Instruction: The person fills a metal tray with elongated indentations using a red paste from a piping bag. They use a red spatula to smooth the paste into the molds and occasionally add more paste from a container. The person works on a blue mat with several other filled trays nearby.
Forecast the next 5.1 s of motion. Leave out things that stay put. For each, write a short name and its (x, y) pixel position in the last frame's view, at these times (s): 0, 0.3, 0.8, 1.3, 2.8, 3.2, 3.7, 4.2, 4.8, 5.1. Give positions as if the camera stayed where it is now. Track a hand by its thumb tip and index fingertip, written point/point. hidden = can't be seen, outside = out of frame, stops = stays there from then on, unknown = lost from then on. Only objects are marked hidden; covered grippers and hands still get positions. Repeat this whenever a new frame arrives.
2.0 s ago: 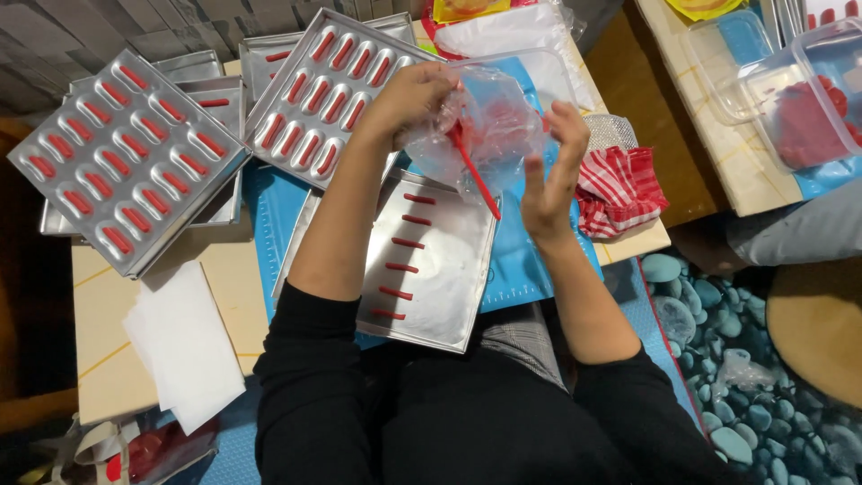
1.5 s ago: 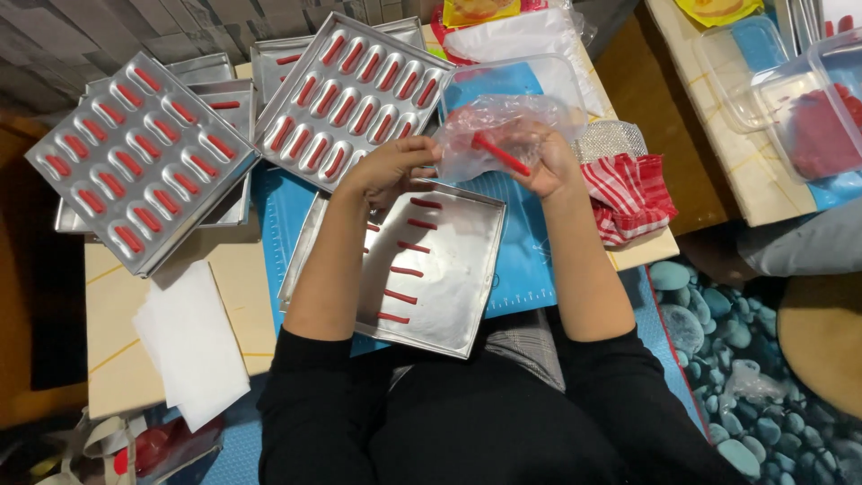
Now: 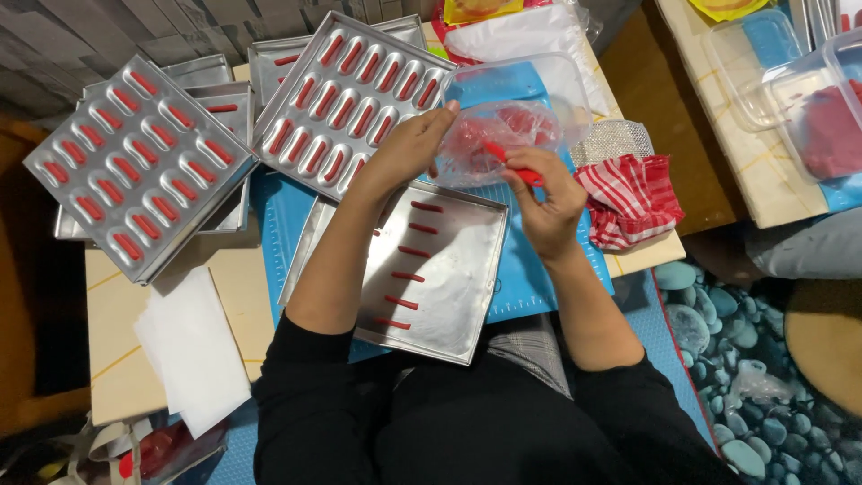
clear plastic piping bag: (493, 140) (492, 134) (491, 130) (484, 114) (484, 127) (476, 105) (469, 107) (478, 73) (459, 78) (443, 110)
red spatula: (509, 160) (516, 131) (504, 126) (483, 133) (485, 158) (506, 157) (469, 140) (519, 126) (483, 114) (474, 131)
left hand: (457, 103)/(462, 119) (471, 114)/(470, 104) (466, 113)/(454, 131) (441, 101)/(427, 135) (477, 112)/(472, 84) (464, 75)/(428, 101) (449, 84)/(454, 84) (445, 35)/(428, 76) (438, 63)/(416, 103) (428, 81)/outside
right hand: (501, 168)/(506, 164) (515, 131)/(526, 128) (512, 126)/(513, 126) (495, 152)/(496, 141) (482, 172)/(484, 163) (531, 194)/(532, 183) (482, 166)/(483, 156) (562, 144)/(563, 137) (500, 134)/(498, 126) (490, 149)/(489, 142)

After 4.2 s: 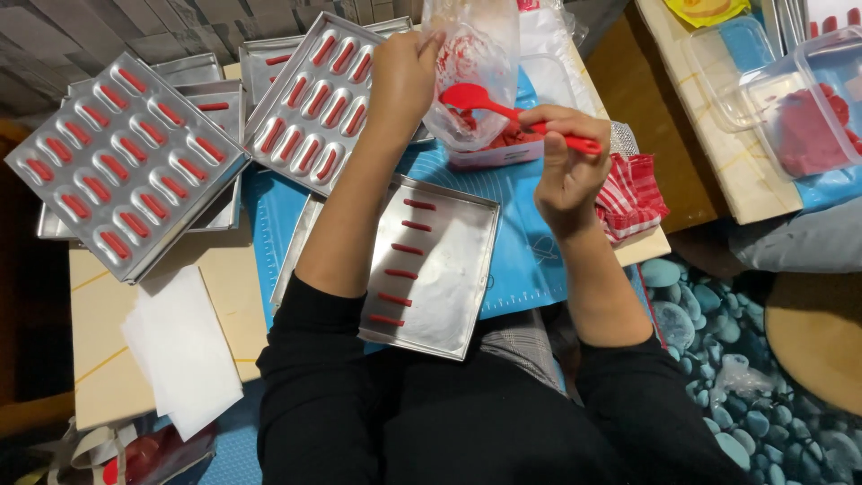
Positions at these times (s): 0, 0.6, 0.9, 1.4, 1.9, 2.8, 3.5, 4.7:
clear plastic piping bag: (471, 70) (453, 75) (437, 106) (438, 138) (459, 100) (468, 101) (454, 93) (458, 107)
red spatula: (515, 117) (478, 109) (469, 125) (484, 136) (514, 126) (496, 100) (497, 120) (502, 118)
left hand: (439, 33)/(422, 73) (432, 60)/(411, 99) (422, 78)/outside (447, 96)/(453, 99) (446, 48)/(440, 42) (450, 45)/(451, 52) (435, 39)/(437, 42) (437, 57)/(447, 55)
right hand: (556, 134)/(556, 129) (494, 128)/(492, 120) (484, 143)/(483, 136) (492, 146)/(491, 141) (550, 154)/(549, 145) (516, 123)/(519, 114) (521, 145)/(525, 141) (528, 131)/(532, 127)

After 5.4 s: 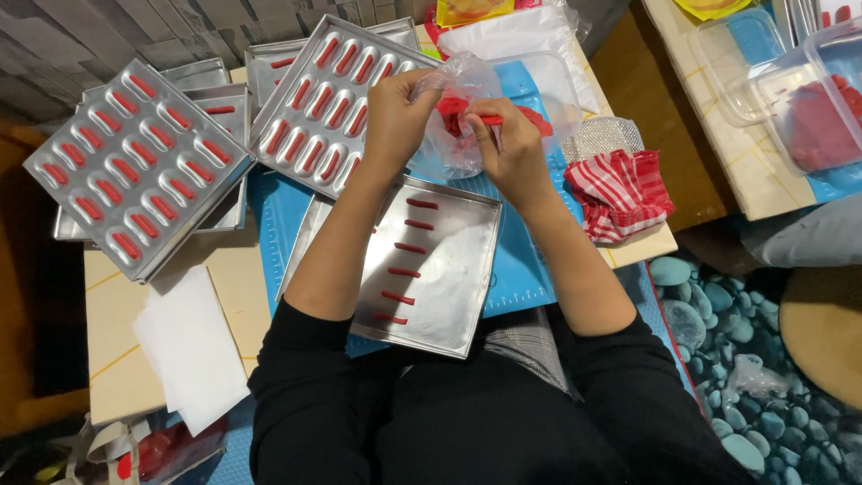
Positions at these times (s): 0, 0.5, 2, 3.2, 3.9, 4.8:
clear plastic piping bag: (461, 116) (446, 148) (456, 141) (438, 72) (429, 78) (444, 121)
red spatula: (474, 116) (479, 132) (487, 140) (610, 94) (549, 108) (559, 104)
left hand: (440, 86)/(449, 94) (454, 129)/(434, 91) (433, 98)/(428, 110) (392, 23)/(402, 35) (370, 42)/(386, 46) (463, 137)/(475, 118)
right hand: (472, 120)/(477, 111) (481, 138)/(480, 128) (506, 159)/(505, 152) (663, 89)/(664, 84) (585, 111)/(601, 121) (563, 118)/(529, 115)

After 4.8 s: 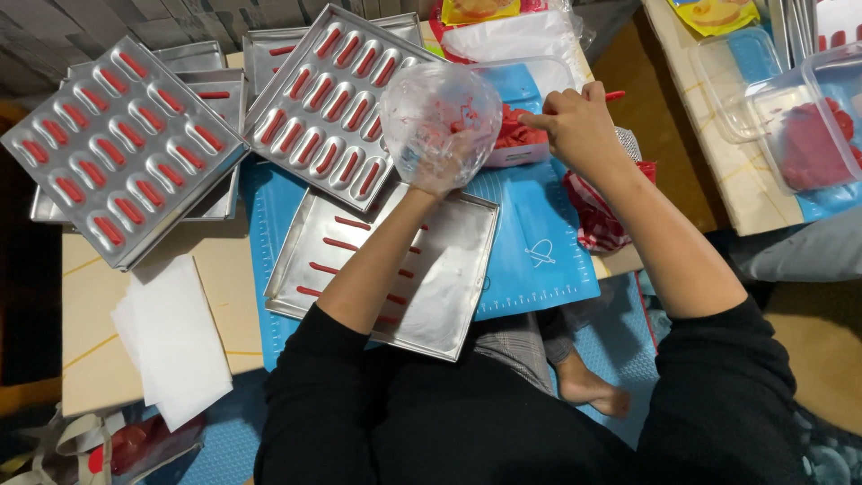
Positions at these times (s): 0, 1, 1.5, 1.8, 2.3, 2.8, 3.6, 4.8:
clear plastic piping bag: (439, 121) (433, 64) (429, 73) (423, 70) (422, 68) (420, 70) stops
red spatula: (555, 112) (531, 140) (531, 133) (521, 145) (510, 139) (506, 139) (518, 136) (522, 129)
left hand: (458, 139)/(470, 121) (450, 88)/(448, 92) (444, 96)/(440, 90) (439, 89)/(437, 91) stops
right hand: (558, 126)/(525, 122) (535, 142)/(521, 142) (539, 136)/(518, 142) (531, 141)/(511, 147) (511, 146)/(497, 155) (504, 148)/(498, 160) (509, 143)/(498, 150) (497, 136)/(494, 138)

